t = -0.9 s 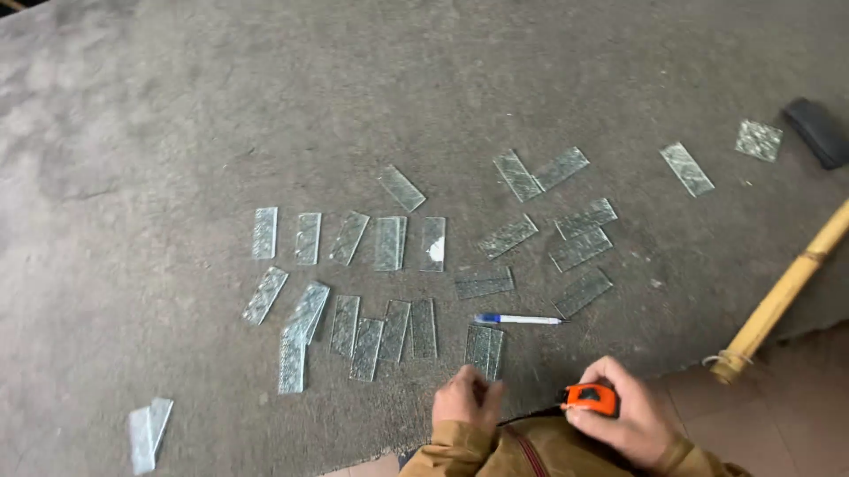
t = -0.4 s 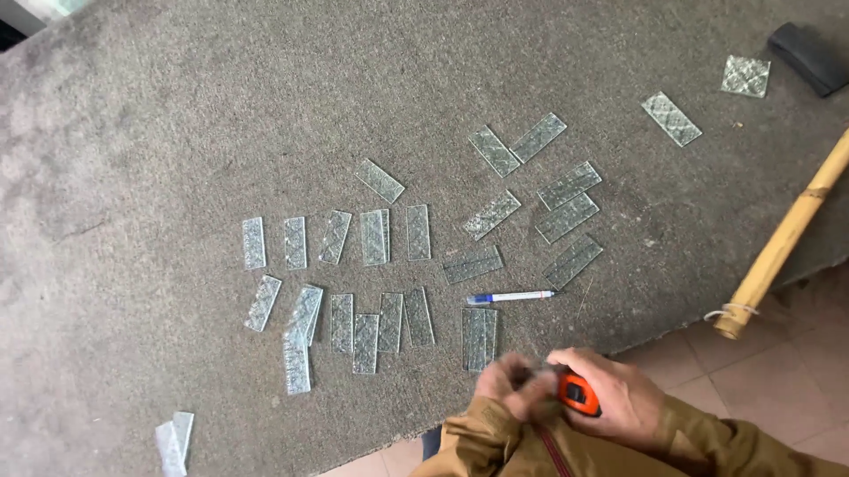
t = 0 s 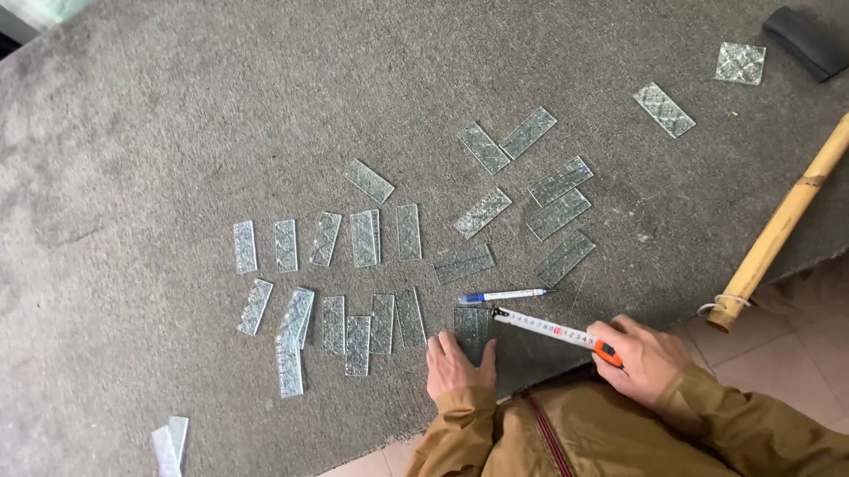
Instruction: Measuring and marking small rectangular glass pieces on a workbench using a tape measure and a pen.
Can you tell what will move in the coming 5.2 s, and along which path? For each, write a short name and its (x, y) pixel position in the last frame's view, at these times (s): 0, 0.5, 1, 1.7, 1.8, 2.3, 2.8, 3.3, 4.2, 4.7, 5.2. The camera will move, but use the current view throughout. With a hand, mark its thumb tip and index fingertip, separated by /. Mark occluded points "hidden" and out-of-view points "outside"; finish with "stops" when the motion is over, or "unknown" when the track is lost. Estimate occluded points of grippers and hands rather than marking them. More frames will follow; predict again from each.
orange tape measure: (608, 354) (580, 337) (566, 336) (574, 322) (582, 331) (568, 362) (572, 369) (573, 347) hidden hidden hidden
small stack of patterned glass rectangles: (471, 334) (468, 341) (466, 343) (454, 340) (427, 351) (420, 375) (417, 377) (450, 357) (359, 374) (316, 382) (167, 368)
left hand: (492, 342)/(458, 345) (481, 345)/(448, 337) (480, 342)/(447, 335) (469, 345)/(442, 345) (446, 351)/(421, 355) (436, 372)/(410, 378) (430, 374)/(407, 383) (468, 360)/(438, 361) unknown
right hand: (597, 359)/(594, 343) (572, 339)/(569, 324) (558, 334)/(559, 320) (562, 331)/(558, 310) (570, 336)/(564, 318) (560, 361)/(563, 351) (563, 370)/(567, 356) (562, 355)/(563, 337) unknown

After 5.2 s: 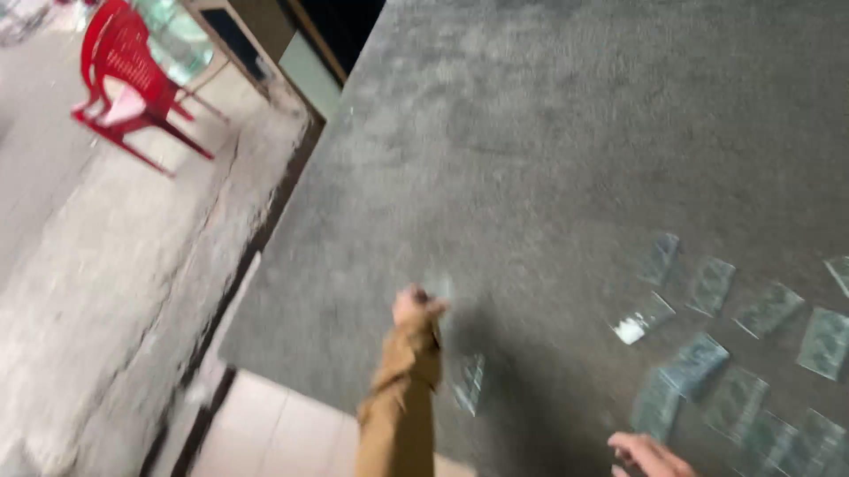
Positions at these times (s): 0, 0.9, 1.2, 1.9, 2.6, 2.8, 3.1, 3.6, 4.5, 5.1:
small stack of patterned glass rectangles: (436, 290) (420, 307) stops
overlapping pair of glass rectangles: (470, 383) (454, 357) (495, 312) (467, 290) stops
left hand: (446, 305)/(427, 299) (429, 324)/(410, 317) stops
right hand: (618, 468)/(608, 440) (451, 385)/(472, 337) (497, 342)/(529, 302) (432, 315)/(437, 285) stops

